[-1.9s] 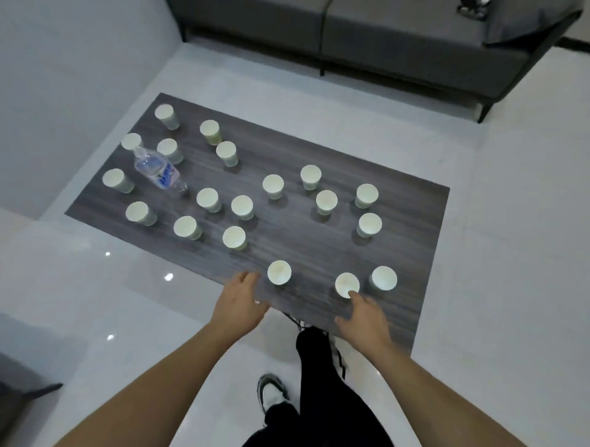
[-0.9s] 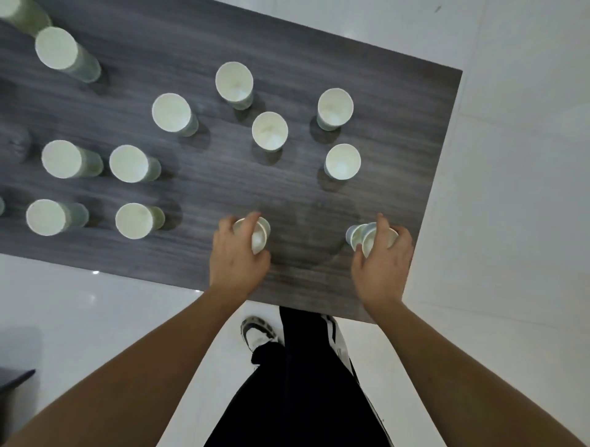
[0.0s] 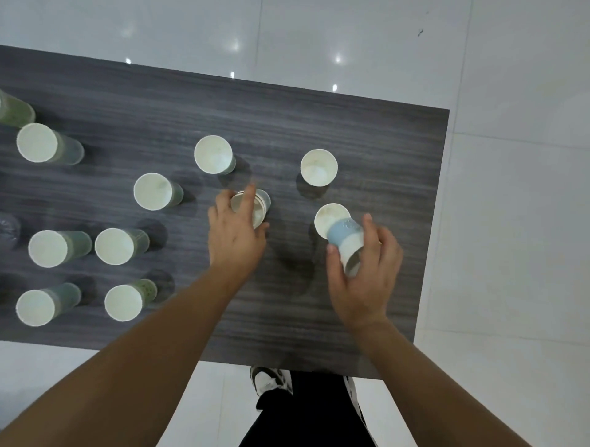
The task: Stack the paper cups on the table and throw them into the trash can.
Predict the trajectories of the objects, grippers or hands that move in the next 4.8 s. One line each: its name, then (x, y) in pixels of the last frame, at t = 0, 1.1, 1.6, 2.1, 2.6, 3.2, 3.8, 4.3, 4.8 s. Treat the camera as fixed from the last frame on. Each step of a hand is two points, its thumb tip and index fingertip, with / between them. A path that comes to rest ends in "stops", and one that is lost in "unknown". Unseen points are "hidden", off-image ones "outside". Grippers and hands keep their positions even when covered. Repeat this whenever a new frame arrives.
white paper cup: (248, 208) (216, 193) (80, 250) (56, 280) (24, 324) (47, 312) outside outside outside
white paper cup: (353, 249) (301, 201) (138, 194) (141, 237) (135, 310) (49, 259) (54, 259) (26, 160) outside
left hand: (264, 222)/(250, 183) (230, 203)/(204, 169) (89, 249)/(46, 236) (71, 280)/(11, 268) (43, 319)/outside (63, 316)/(24, 299) outside outside outside
right hand: (337, 241)/(370, 217) (290, 217)/(296, 173) (124, 215)/(130, 165) (125, 260)/(131, 210) (132, 333)/(116, 296) (47, 279)/(23, 238) (44, 279)/(41, 238) (12, 177)/(14, 126) outside

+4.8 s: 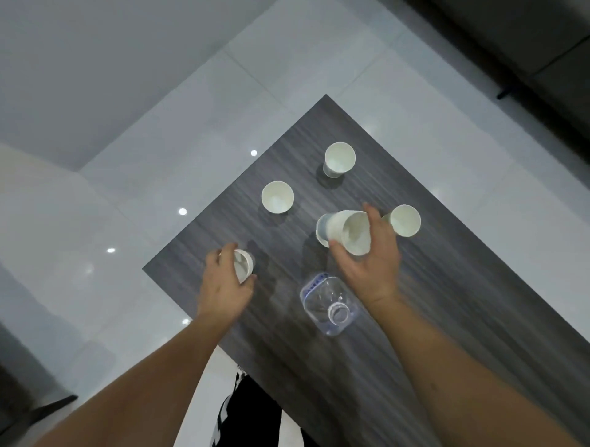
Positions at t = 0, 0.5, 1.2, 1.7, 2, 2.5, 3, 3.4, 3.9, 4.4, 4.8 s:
white paper cup: (241, 265) (256, 197) (285, 192) (287, 202) (304, 176) (349, 159) (353, 154) (345, 169) (337, 215) (304, 223) (426, 303)
white paper cup: (350, 231) (342, 225) (369, 251) (416, 233) (407, 230) (393, 252) (393, 255) (392, 253) (388, 224) hidden hidden
green and white paper cup: (403, 221) (403, 221) (403, 221) (403, 221) (388, 223) (377, 243) (376, 244) (373, 247) (348, 216) hidden hidden
clear plastic bottle with blue label: (329, 303) (329, 303) (329, 303) (329, 303) (329, 303) (329, 303) (329, 303) (329, 303) (329, 303) (329, 303) (399, 358)
left hand: (254, 274)/(235, 244) (272, 206)/(246, 173) (302, 204)/(285, 161) (296, 216)/(292, 176) (318, 187)/(298, 144) (352, 176)/(360, 133) (357, 171)/(363, 128) (348, 187)/(355, 146) (337, 239)/(344, 170) (296, 254)/(299, 191) (406, 358)/(418, 264)
right hand: (332, 240)/(363, 207) (327, 235)/(351, 207) (356, 259)/(388, 231) (391, 232)/(450, 221) (389, 235)/(433, 214) (378, 260)/(418, 234) (378, 263)/(420, 240) (378, 260)/(415, 234) (367, 235)/(425, 196) (293, 331)/(327, 281) (407, 416)/(437, 364)

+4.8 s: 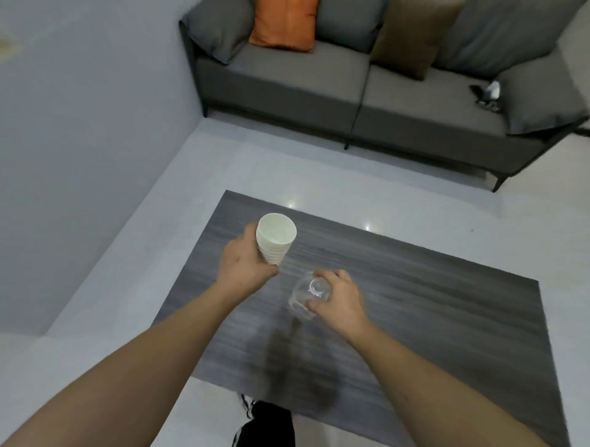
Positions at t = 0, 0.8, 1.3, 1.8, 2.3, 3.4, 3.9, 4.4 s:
white paper cup: (275, 241) hidden hidden hidden hidden outside outside outside
clear plastic bottle with blue label: (310, 295) hidden hidden hidden hidden hidden outside outside

